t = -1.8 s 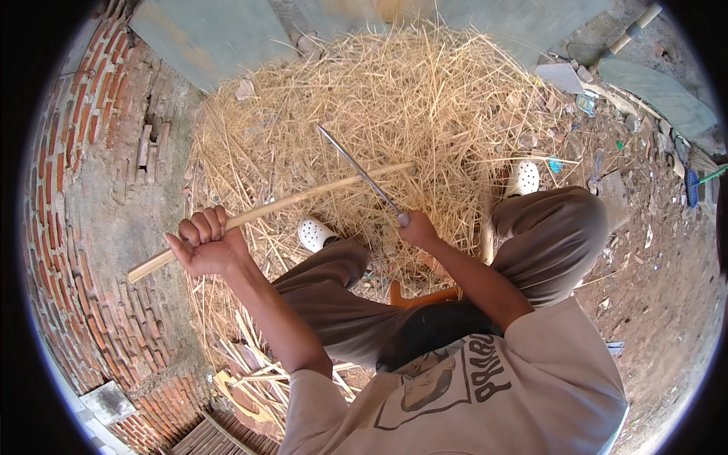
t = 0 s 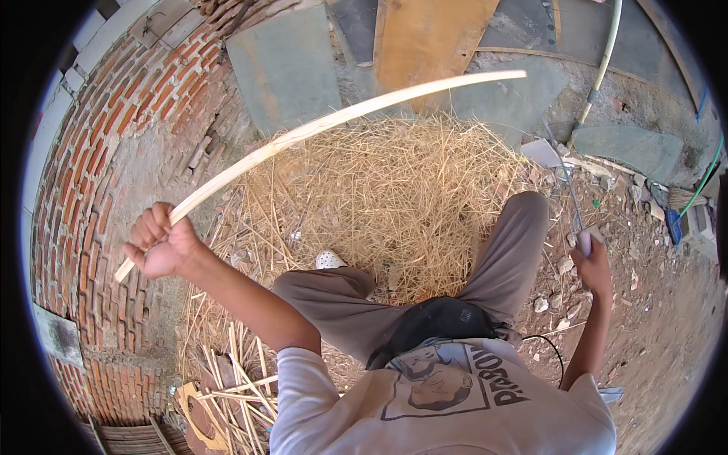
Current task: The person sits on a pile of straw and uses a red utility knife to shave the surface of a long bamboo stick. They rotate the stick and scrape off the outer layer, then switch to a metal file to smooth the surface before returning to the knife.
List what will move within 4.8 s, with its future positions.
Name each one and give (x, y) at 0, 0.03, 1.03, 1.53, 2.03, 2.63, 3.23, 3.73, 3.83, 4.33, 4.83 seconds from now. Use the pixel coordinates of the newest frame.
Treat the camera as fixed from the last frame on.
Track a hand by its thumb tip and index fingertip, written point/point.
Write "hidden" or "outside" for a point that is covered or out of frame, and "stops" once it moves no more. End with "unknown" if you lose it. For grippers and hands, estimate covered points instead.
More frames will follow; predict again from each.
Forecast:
long bamboo stick: (298, 134) (300, 136) (424, 141) (403, 166) (404, 195) (365, 162) (383, 144) (382, 159) (383, 162) (386, 174) (389, 175)
long metal blade with handle: (570, 189) (574, 189) (548, 347) stops
red utility knife: hidden hidden (499, 338) (543, 302) (472, 165) (374, 148) (427, 138) (408, 162) (401, 170) (400, 183) (402, 185)
left hand: (122, 245)/(148, 253) (129, 242)/(154, 249) (188, 181)/(219, 192) (218, 201)/(250, 212) (261, 271)/(290, 274) (354, 244)/(338, 226) (384, 172)/(394, 174) (385, 182)/(393, 181) (385, 182)/(394, 180) (389, 191)/(395, 187) (390, 200)/(398, 193)
right hand: (574, 251)/(577, 245) (580, 260)/(583, 254) (504, 349)/(511, 348) (532, 304)/(536, 304) (446, 166)/(443, 171) (356, 173)/(370, 176) (422, 144)/(426, 136) (396, 171)/(422, 166) (391, 180)/(418, 172) (390, 193)/(417, 183) (390, 195)/(419, 188)

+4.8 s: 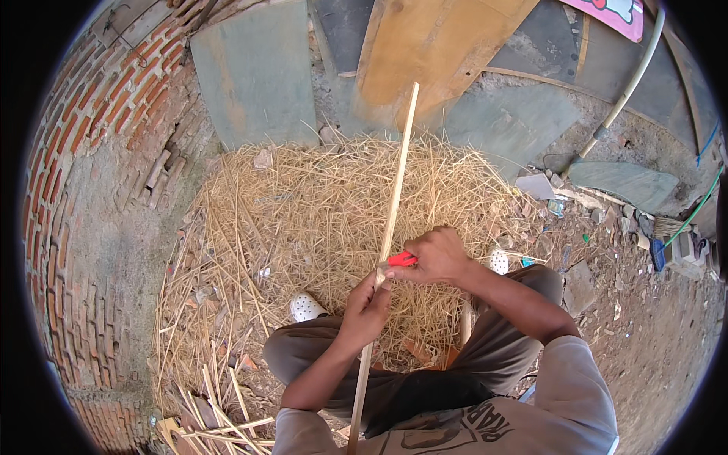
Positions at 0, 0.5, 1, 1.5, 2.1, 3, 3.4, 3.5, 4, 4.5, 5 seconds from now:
long bamboo stick: (386, 250) (381, 251) (394, 254) (410, 276) (372, 278) (394, 293) (376, 293) (375, 289) (398, 293) (431, 316) (372, 304)
red utility knife: (402, 260) (402, 241) (412, 243) (438, 196) (393, 305) (412, 224) (390, 305) (389, 301) (419, 219) (469, 149) (406, 288)
left hand: (389, 284)/(397, 273) (387, 283)/(394, 274) (392, 297)/(398, 284) (400, 356)/(406, 342) (380, 332)/(388, 323) (397, 345)/(401, 330) (385, 339)/(391, 325) (386, 338)/(391, 324) (399, 373)/(402, 355) (409, 423)/(414, 406) (375, 349)/(391, 342)
right hand: (388, 276)/(421, 261) (386, 259)/(420, 249) (398, 261)/(429, 241) (426, 204)/(454, 211) (384, 328)/(412, 297) (393, 248)/(427, 239) (382, 330)/(407, 296) (382, 325)/(406, 290) (405, 232)/(436, 223) (455, 147)/(475, 165) (394, 309)/(418, 288)

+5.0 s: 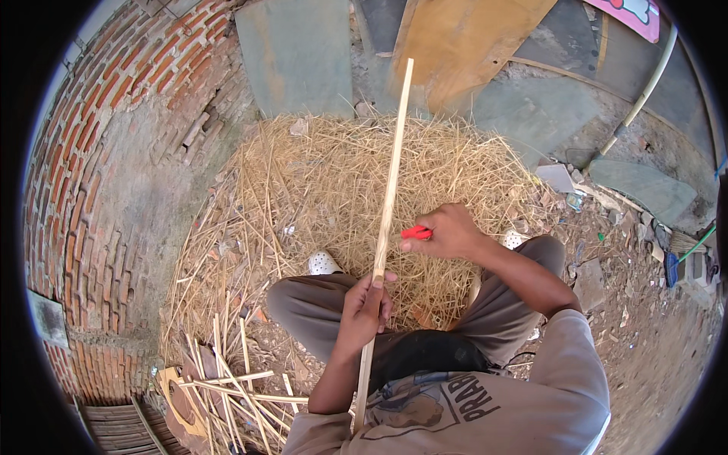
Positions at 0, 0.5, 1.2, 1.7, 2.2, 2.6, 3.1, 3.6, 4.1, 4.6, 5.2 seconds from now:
long bamboo stick: (383, 239) (388, 236) (396, 251) (431, 276) (369, 248) (388, 220) (391, 229) (399, 226) (417, 215) (427, 231) (366, 227)
red utility knife: (416, 233) (404, 245) (422, 193) (413, 219) (402, 249) (411, 237) (418, 201) (430, 138) (459, 77) (439, 139) (398, 252)
left hand: (380, 281)/(396, 279) (389, 284)/(392, 276) (391, 307)/(391, 293) (401, 361)/(403, 346) (366, 277)/(380, 280) (392, 269)/(398, 271) (395, 282)/(397, 285) (397, 303)/(397, 303) (401, 326)/(398, 326) (401, 352)/(400, 340) (374, 286)/(378, 283)
right hand: (403, 250)/(428, 236) (391, 266)/(424, 247) (409, 197)/(440, 201) (475, 121)/(490, 149) (389, 260)/(419, 248) (398, 256)/(429, 233) (402, 221)/(435, 201) (411, 153)/(443, 150) (441, 79)/(468, 90) (503, 81)/(515, 108) (384, 273)/(415, 248)

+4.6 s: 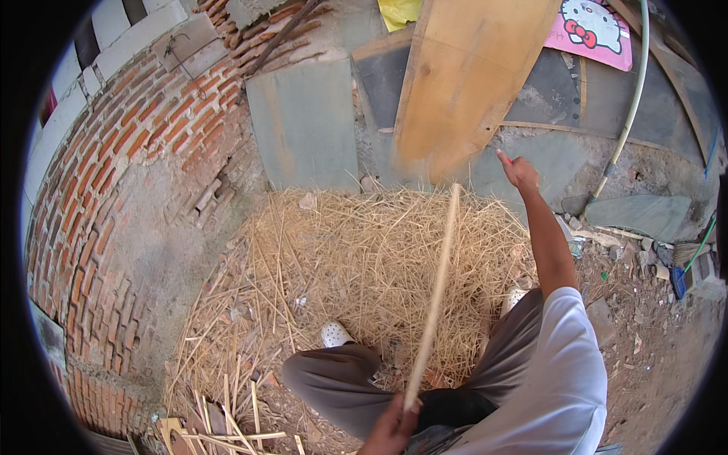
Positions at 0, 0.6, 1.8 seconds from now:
long bamboo stick: (436, 301) (382, 301) (396, 302)
red utility knife: (442, 218) (411, 321) (414, 305)
left hand: (417, 407)/(415, 397) (391, 352)/(395, 349) (402, 343)/(405, 338)
right hand: (497, 152)/(510, 175) (399, 340)/(426, 317) (402, 326)/(433, 305)

